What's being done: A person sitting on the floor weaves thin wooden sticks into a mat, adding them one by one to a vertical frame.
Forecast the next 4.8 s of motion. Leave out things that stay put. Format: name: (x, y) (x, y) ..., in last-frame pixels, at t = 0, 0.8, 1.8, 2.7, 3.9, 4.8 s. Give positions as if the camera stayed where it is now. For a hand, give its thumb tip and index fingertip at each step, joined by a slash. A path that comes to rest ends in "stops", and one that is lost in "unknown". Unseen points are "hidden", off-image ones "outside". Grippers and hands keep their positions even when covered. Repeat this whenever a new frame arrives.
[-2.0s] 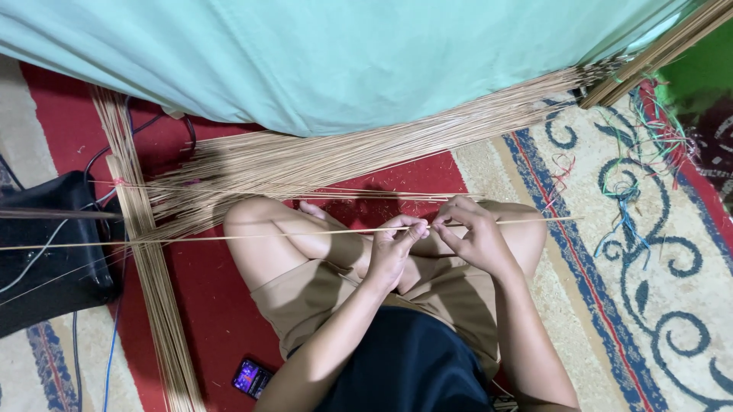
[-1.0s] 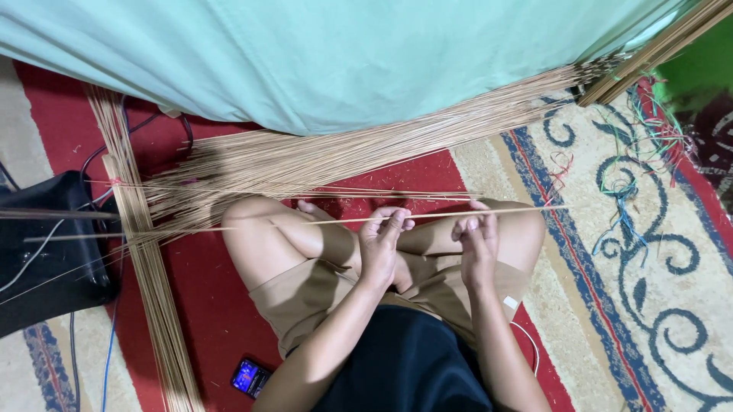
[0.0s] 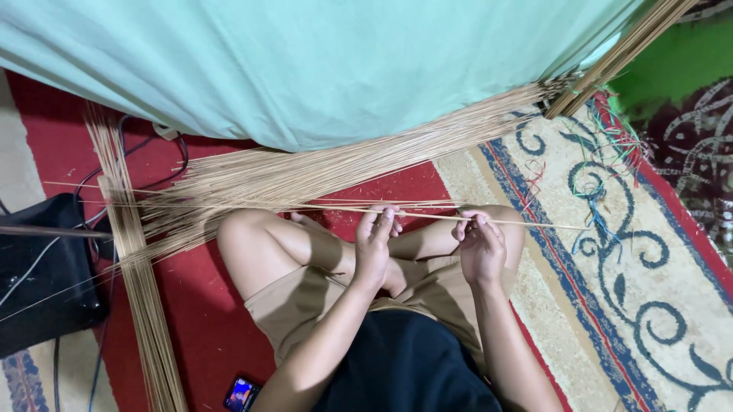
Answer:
thin wooden stick: (312, 206) (293, 219) (277, 180) hidden hidden hidden
left hand: (390, 211)/(398, 208) (392, 224)/(394, 219) (348, 181)/(355, 180) (369, 212)/(366, 193) (361, 208)/(366, 197) (363, 209)/(367, 200)
right hand: (481, 217)/(467, 213) (467, 220)/(452, 218) (478, 181)/(503, 157) (421, 201)/(420, 199) stops

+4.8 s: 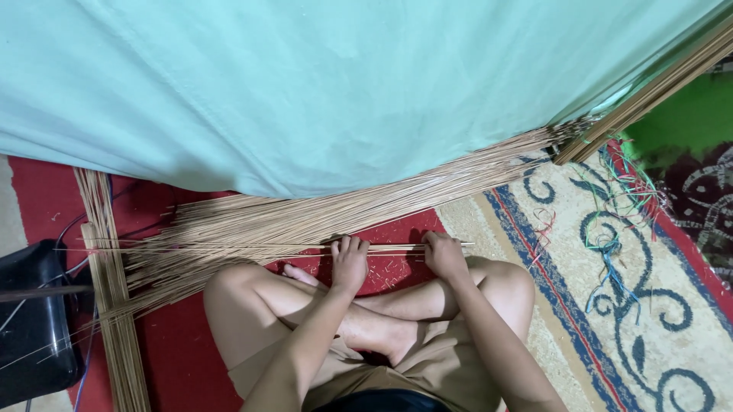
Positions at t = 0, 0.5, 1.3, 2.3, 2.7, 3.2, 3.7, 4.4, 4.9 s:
small bunch of thin wooden sticks: (282, 248) (282, 249) (280, 250) (282, 245) (283, 241) (279, 231) (270, 234) (275, 248) (269, 247)
left hand: (362, 256)/(366, 246) (365, 257)/(367, 247) (368, 257)/(369, 247) (377, 250)/(368, 247) (381, 250)/(369, 246) (373, 242)/(367, 240) (371, 247)/(366, 245) (369, 253)/(369, 250) (374, 246)/(369, 240)
right hand: (426, 247)/(425, 245) (427, 248)/(424, 245) (428, 249)/(425, 246) (434, 246)/(434, 239) (475, 225)/(466, 225) (468, 222)/(449, 232) (419, 263)/(416, 253) (427, 258)/(424, 251) (424, 238)/(434, 235)

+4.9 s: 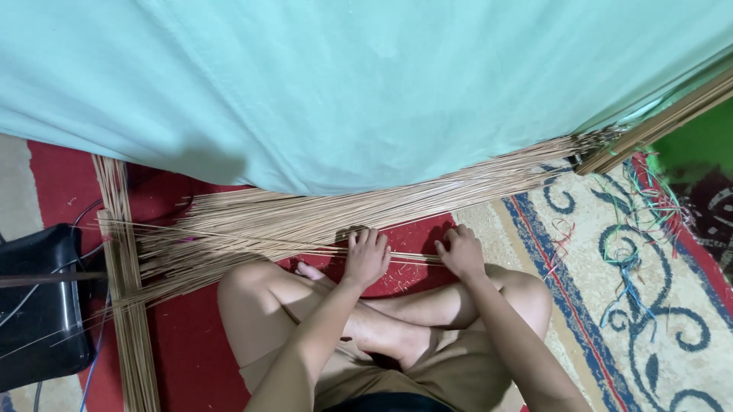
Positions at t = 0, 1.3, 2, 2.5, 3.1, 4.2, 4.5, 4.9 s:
thin wooden stick: hidden (439, 200) (557, 220) (395, 255) (326, 271) (331, 292) (350, 292) (333, 293)
left hand: (387, 249)/(383, 242) (373, 224)/(371, 222) (395, 208)/(394, 192) (335, 244)/(319, 236) (435, 297)/(430, 284) (448, 329)/(450, 326) stops
right hand: (438, 243)/(447, 241) (505, 195)/(504, 187) (661, 232)/(680, 244) (535, 273)/(540, 275) (478, 293)/(477, 285) (486, 318)/(485, 315) (496, 322)/(482, 318) (493, 320)/(479, 316)

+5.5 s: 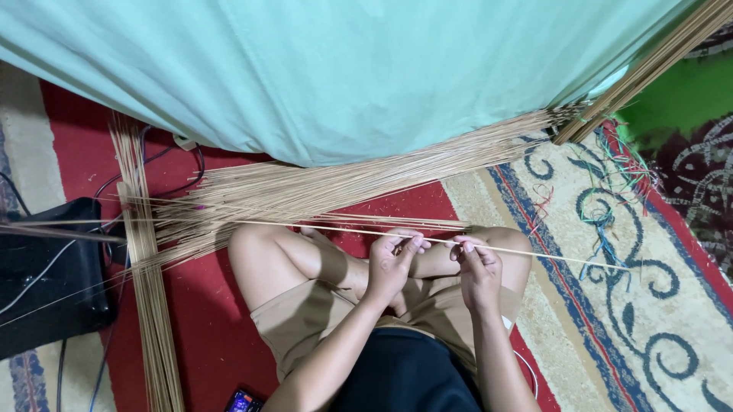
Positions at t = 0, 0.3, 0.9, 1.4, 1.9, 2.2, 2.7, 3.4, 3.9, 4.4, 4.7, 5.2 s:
thin wooden stick: (334, 229) (337, 230) (355, 231) (355, 237) (453, 245) (450, 244) (435, 243) (370, 231) (344, 224) (302, 225) (307, 220) (288, 224)
left hand: (421, 236)/(425, 236) (422, 235)/(426, 236) (412, 231)/(420, 238) (424, 238)/(428, 245) (420, 234)/(427, 240) (413, 233)/(419, 238) (403, 232)/(412, 239) (426, 233)/(432, 238) (384, 223)/(400, 237) (395, 229)/(408, 236) (385, 231)/(399, 241) (383, 225)/(399, 233)
right hand: (469, 244)/(457, 238) (472, 244)/(457, 238) (494, 247)/(478, 243) (490, 248)/(476, 248) (484, 243)/(467, 240) (489, 243)/(472, 242) (474, 241)/(458, 242) (448, 245)/(435, 235) (475, 244)/(462, 242) (493, 244)/(470, 238) (478, 245)/(458, 248) (497, 244)/(478, 238)

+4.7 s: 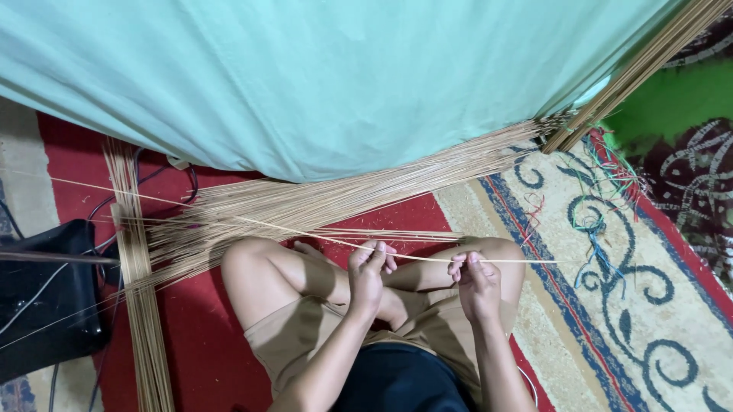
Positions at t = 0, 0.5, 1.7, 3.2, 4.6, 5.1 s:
thin wooden stick: (304, 233) (285, 239) (281, 224) (285, 230) (363, 245) (430, 250)
left hand: (382, 243)/(396, 253) (379, 238)/(395, 245) (403, 231)/(415, 240) (391, 229)/(405, 238) (411, 241)/(422, 249) (390, 235)/(404, 242)
right hand: (475, 255)/(455, 257) (495, 253)/(475, 248) (482, 248)/(458, 244) (497, 248)/(478, 244) (465, 257)/(448, 253) (486, 254)/(470, 249)

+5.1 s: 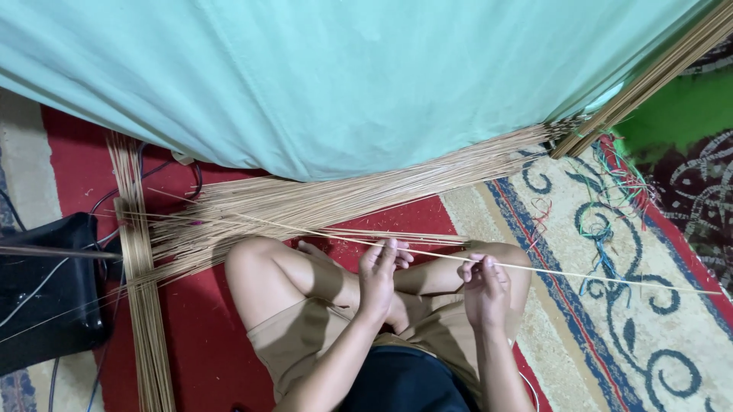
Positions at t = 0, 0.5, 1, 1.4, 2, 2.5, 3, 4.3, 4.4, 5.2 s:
thin wooden stick: (433, 254) (458, 258) (456, 258) (459, 257) (431, 248) (411, 253) (356, 244) (343, 247) (343, 253) (365, 241)
left hand: (393, 238)/(408, 245) (386, 239)/(402, 247) (404, 243)/(421, 247) (385, 239)/(402, 244) (377, 235)/(389, 241) (402, 245)/(413, 250) (383, 239)/(396, 244) (392, 245)/(407, 250) (412, 252)/(424, 254) (399, 243)/(413, 246)
right hand: (489, 259)/(473, 253) (507, 258)/(493, 256) (493, 260)/(481, 256) (501, 260)/(489, 258) (490, 254)/(476, 249) (471, 258)/(459, 257) (494, 251)/(479, 246) (478, 255)/(461, 249) (468, 258)/(452, 250) (473, 261)/(453, 255)

